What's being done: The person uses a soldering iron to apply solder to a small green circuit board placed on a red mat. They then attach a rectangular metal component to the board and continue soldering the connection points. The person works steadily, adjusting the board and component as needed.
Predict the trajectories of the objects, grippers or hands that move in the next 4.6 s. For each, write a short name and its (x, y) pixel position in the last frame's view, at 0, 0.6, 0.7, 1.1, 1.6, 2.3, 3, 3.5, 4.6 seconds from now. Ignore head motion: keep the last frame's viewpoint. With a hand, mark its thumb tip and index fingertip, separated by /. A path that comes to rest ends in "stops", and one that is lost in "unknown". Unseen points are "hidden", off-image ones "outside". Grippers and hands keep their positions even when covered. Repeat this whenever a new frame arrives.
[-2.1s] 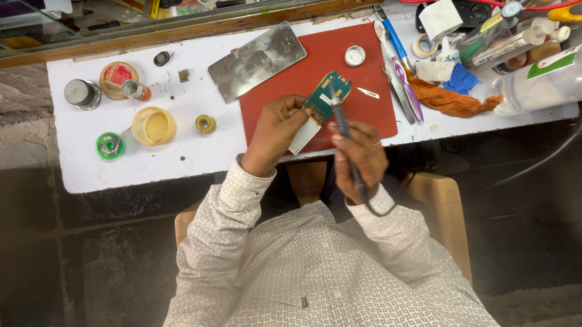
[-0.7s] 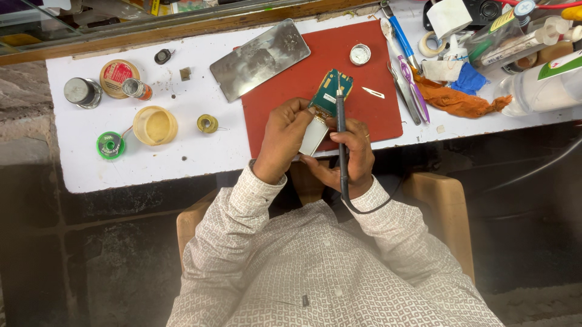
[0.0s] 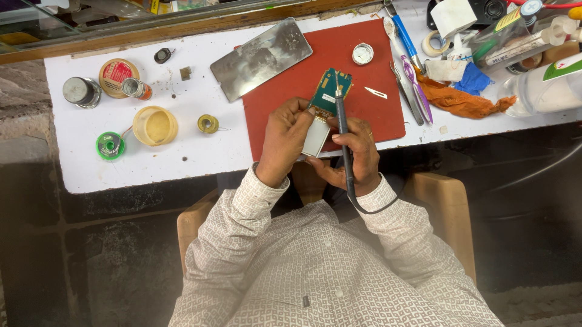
green circuit board: (330, 92) (320, 84) (312, 77) (305, 71) stops
white rectangular display panel: (316, 137) (310, 130) (307, 125) (304, 122) stops
black soldering iron: (346, 141) (339, 135) (337, 131) (329, 125) stops
left hand: (309, 110)/(317, 112) (303, 104)/(312, 101) (296, 99)/(304, 93) (292, 96)/(297, 88) stops
right hand: (307, 158)/(335, 136) (305, 151)/(331, 135) (303, 144)/(328, 131) (298, 140)/(318, 125) (297, 139)/(316, 123) stops

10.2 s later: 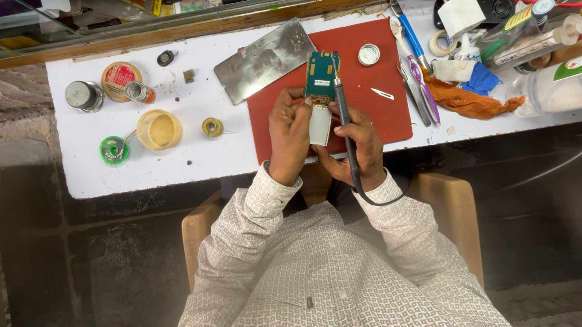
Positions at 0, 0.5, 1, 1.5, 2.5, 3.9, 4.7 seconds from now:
black soldering iron: (346, 127) (347, 127) (346, 127) (347, 127) (347, 128) (348, 127) (377, 139)
right hand: (313, 143)/(338, 127) (313, 143)/(339, 126) (313, 142)/(338, 126) (313, 142)/(338, 126) (312, 142)/(338, 127) (311, 146)/(339, 126) (356, 129)/(361, 116)

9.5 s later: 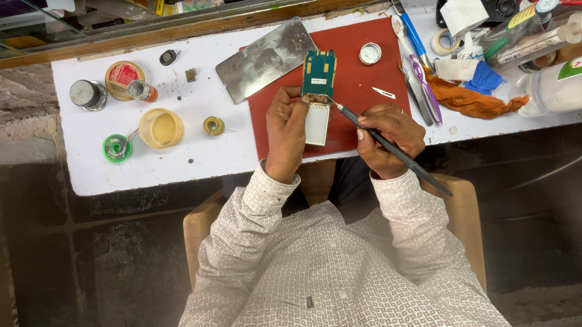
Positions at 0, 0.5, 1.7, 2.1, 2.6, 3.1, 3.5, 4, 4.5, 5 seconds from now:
green circuit board: (318, 75) (319, 76) (341, 119) stops
white rectangular display panel: (316, 125) (317, 125) (299, 124) (297, 128) (300, 131) (299, 137) (304, 138) stops
black soldering iron: (384, 142) (398, 139) (394, 157) (395, 152) (403, 157) (405, 169) (402, 168) (402, 168) (398, 168) (398, 168)
left hand: (305, 96)/(310, 93) (305, 98)/(311, 94) (297, 147)/(289, 105) (295, 147)/(288, 108) (297, 149)/(288, 121) (297, 155)/(288, 122) (309, 155)/(295, 122) (308, 154)/(299, 130) stops
right hand: (358, 128)/(363, 118) (376, 121)/(381, 116) (365, 143)/(370, 134) (361, 137)/(366, 128) (368, 142)/(375, 134) (369, 155)/(376, 146) (369, 155)/(377, 146) (372, 154)/(380, 146) (367, 153)/(376, 146) (366, 153)/(374, 146)

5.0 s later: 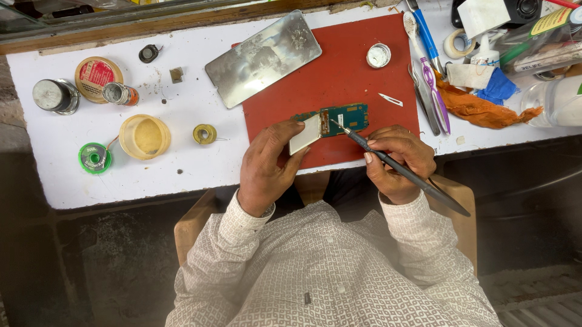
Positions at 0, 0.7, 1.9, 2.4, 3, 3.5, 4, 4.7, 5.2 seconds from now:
black soldering iron: (397, 166) (395, 162) (397, 161) (399, 162) (400, 163) (402, 164) (404, 165) (406, 167) (408, 168)
left hand: (307, 148)/(299, 126) (310, 145)/(293, 108) (312, 143)/(292, 103) stops

